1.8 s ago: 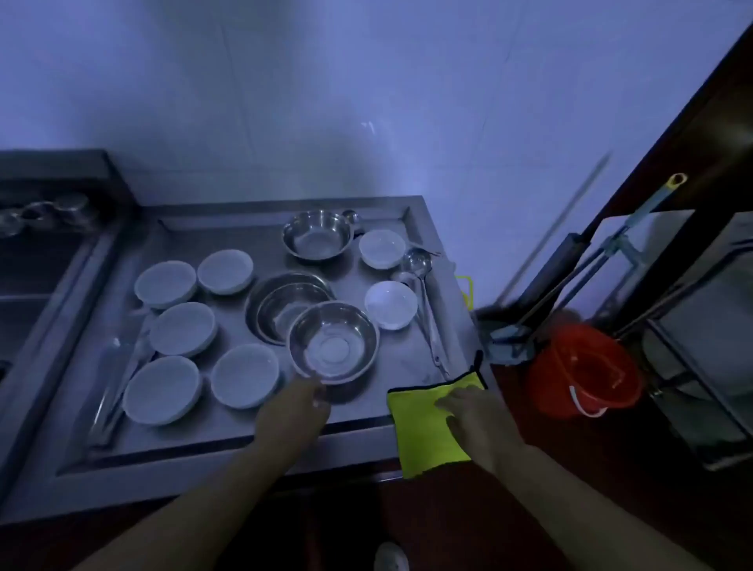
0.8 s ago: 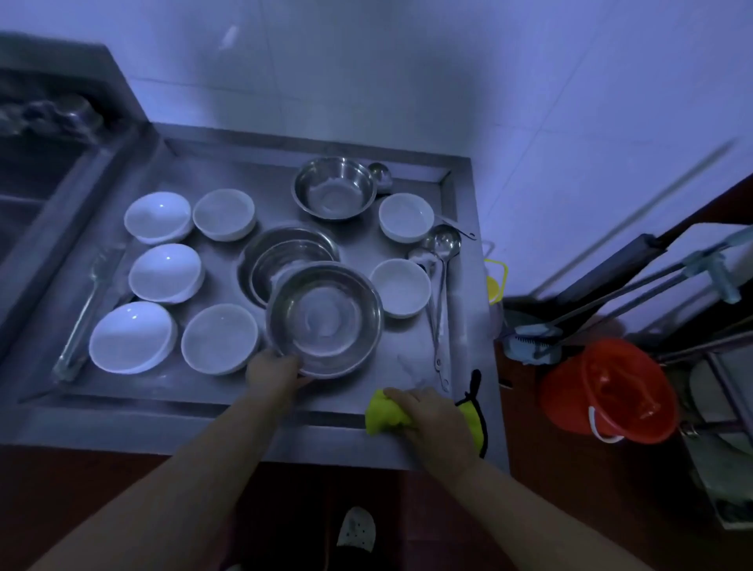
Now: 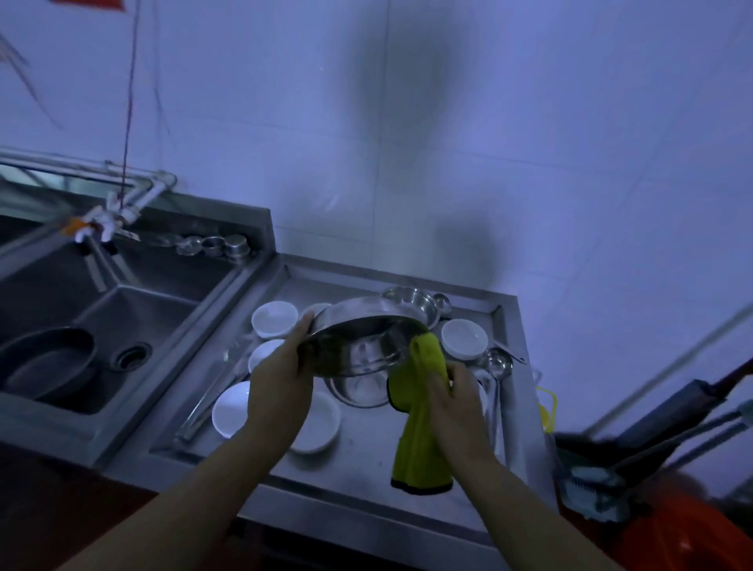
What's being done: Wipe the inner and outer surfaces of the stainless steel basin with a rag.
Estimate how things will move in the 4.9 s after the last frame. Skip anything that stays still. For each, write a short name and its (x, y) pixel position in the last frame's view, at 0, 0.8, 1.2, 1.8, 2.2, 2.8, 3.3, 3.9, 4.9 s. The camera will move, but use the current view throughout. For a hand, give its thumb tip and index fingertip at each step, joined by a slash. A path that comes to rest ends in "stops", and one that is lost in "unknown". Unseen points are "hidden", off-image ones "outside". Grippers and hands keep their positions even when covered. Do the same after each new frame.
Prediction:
stainless steel basin: (362, 338) (318, 271) (306, 258) (313, 268) (325, 221) (330, 217) (319, 247) (326, 231) (311, 273)
yellow rag with black trim: (420, 412) (293, 319) (302, 289) (299, 309) (284, 269) (307, 263) (320, 282) (291, 275) (316, 238)
left hand: (302, 352)/(309, 311) (243, 287)/(258, 283) (217, 266)/(220, 274) (239, 260)/(237, 274) (257, 243)/(275, 245) (269, 232)/(272, 208) (247, 236)/(272, 223) (251, 237)/(269, 219) (248, 250)/(270, 238)
right hand: (428, 359)/(427, 376) (258, 368)/(262, 310) (322, 332)/(304, 286) (316, 320)/(303, 307) (286, 287)/(281, 263) (316, 281)/(295, 264) (328, 299)/(306, 293) (298, 297)/(274, 278) (321, 263)/(320, 217)

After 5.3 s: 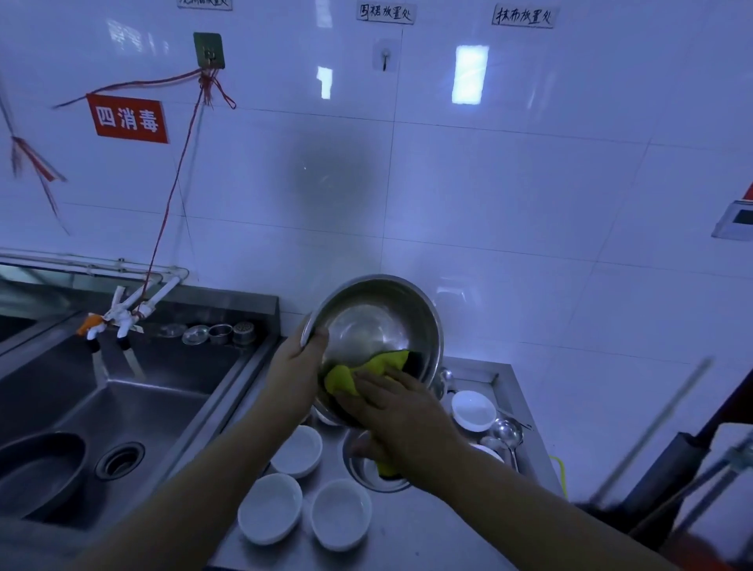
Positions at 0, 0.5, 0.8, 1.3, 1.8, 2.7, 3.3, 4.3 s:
stainless steel basin: (373, 344) (398, 357) (379, 367) (381, 381) (380, 385) (379, 352) (383, 347) (403, 322)
yellow rag with black trim: (367, 377) (411, 385) (408, 385) (418, 354) (405, 354) (423, 336) (402, 324) (425, 369)
left hand: (323, 327)/(345, 315) (341, 377)/(328, 318) (351, 425)/(356, 420) (350, 348)/(375, 369) (346, 335)/(371, 347) (336, 332)/(364, 339) (365, 331)/(388, 330) (358, 337)/(385, 331)
right hand: (346, 446)/(342, 396) (404, 397)/(395, 396) (401, 393)/(392, 388) (383, 385)/(395, 340) (419, 336)/(395, 309) (414, 358)/(392, 315) (386, 359)/(364, 325) (407, 392)/(391, 374)

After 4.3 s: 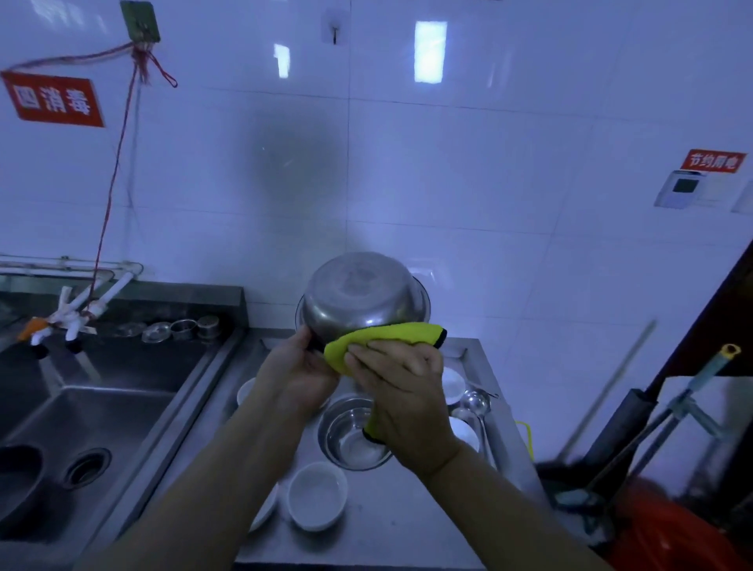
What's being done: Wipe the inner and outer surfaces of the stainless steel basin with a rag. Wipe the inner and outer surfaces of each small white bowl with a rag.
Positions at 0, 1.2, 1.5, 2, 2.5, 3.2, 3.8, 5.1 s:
stainless steel basin: (362, 301) (271, 344) (219, 353) (181, 347) (276, 353) (456, 408) (486, 470) (410, 493)
yellow rag with black trim: (382, 345) (325, 325) (307, 339) (309, 372) (387, 371) (526, 436) (544, 477) (407, 459)
left hand: (317, 319)/(345, 311) (285, 323)/(285, 340) (253, 336)/(253, 353) (268, 382)/(259, 382) (268, 371)/(282, 378) (397, 459)/(410, 457) (434, 568)/(442, 556) (312, 509)/(311, 507)
right hand: (366, 369)/(348, 352) (341, 324)/(323, 293) (330, 336)/(308, 308) (293, 393)/(295, 363) (376, 384)/(370, 395) (522, 429)/(519, 407) (539, 470)/(535, 446) (403, 454)/(398, 429)

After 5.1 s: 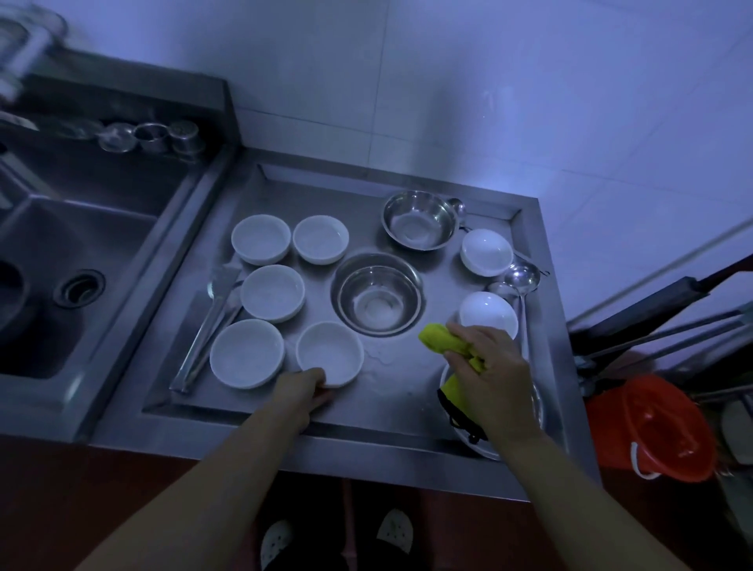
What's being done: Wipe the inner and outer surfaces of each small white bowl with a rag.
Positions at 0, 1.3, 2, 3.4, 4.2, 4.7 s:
yellow rag with black trim: (453, 363) (266, 256) (240, 235) (311, 226) (263, 269) (306, 215)
small white bowl: (329, 353) (229, 223) (212, 226) (288, 173) (263, 199) (239, 230)
left hand: (323, 381)/(321, 377) (157, 219)/(180, 234) (108, 192)/(167, 168) (216, 190)/(216, 127) (154, 172)/(190, 118) (157, 180)/(216, 137)
right hand: (448, 354)/(447, 325) (198, 312)/(235, 258) (239, 249)/(230, 236) (235, 244)/(218, 224) (207, 272)/(183, 241) (263, 305)/(201, 203)

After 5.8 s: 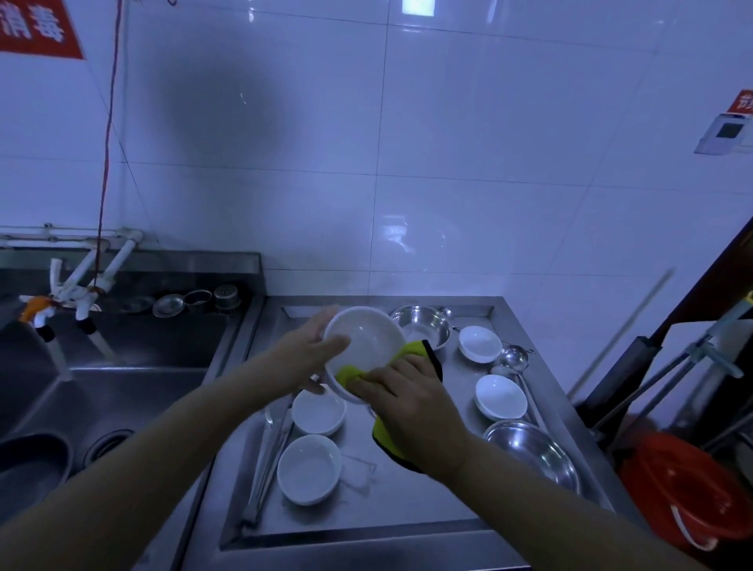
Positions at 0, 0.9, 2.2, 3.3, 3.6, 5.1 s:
yellow rag with black trim: (397, 383) (410, 337) (427, 343) (400, 343) (413, 368) (554, 416)
small white bowl: (364, 350) (382, 349) (382, 336) (378, 322) (384, 328) (426, 404)
left hand: (348, 336)/(358, 310) (376, 351)/(389, 344) (346, 334)/(361, 326) (370, 338)/(381, 331) (357, 341)/(373, 327) (439, 413)/(439, 414)
right hand: (375, 376)/(356, 377) (391, 362)/(386, 323) (433, 333)/(409, 309) (385, 357)/(360, 343) (430, 352)/(410, 321) (560, 373)/(549, 356)

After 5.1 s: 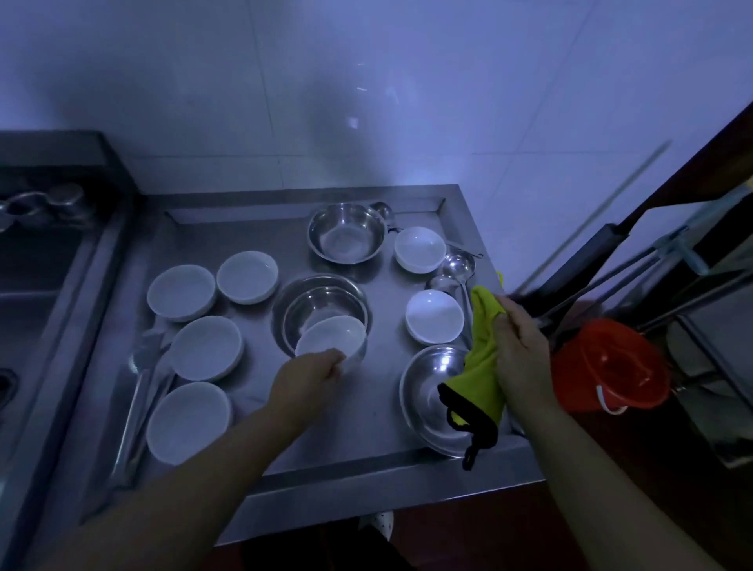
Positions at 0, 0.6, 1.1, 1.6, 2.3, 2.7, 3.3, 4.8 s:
yellow rag with black trim: (476, 374) (483, 351) (504, 332) (504, 330) (320, 367) (175, 372) outside outside
small white bowl: (332, 343) (374, 341) (379, 344) (379, 344) (379, 344) (379, 344) (379, 344) hidden
small white bowl: (434, 317) (434, 317) (434, 317) (434, 290) (222, 327) (40, 323) outside outside
left hand: (338, 363)/(343, 359) (357, 413)/(368, 393) (414, 305)/(411, 289) (407, 291)/(408, 292) (223, 353)/(209, 316) (65, 345)/(23, 293) outside outside
right hand: (496, 314)/(483, 293) (497, 302)/(491, 281) (517, 290)/(511, 268) (519, 286)/(515, 263) (325, 304)/(313, 290) (180, 298)/(180, 290) outside outside

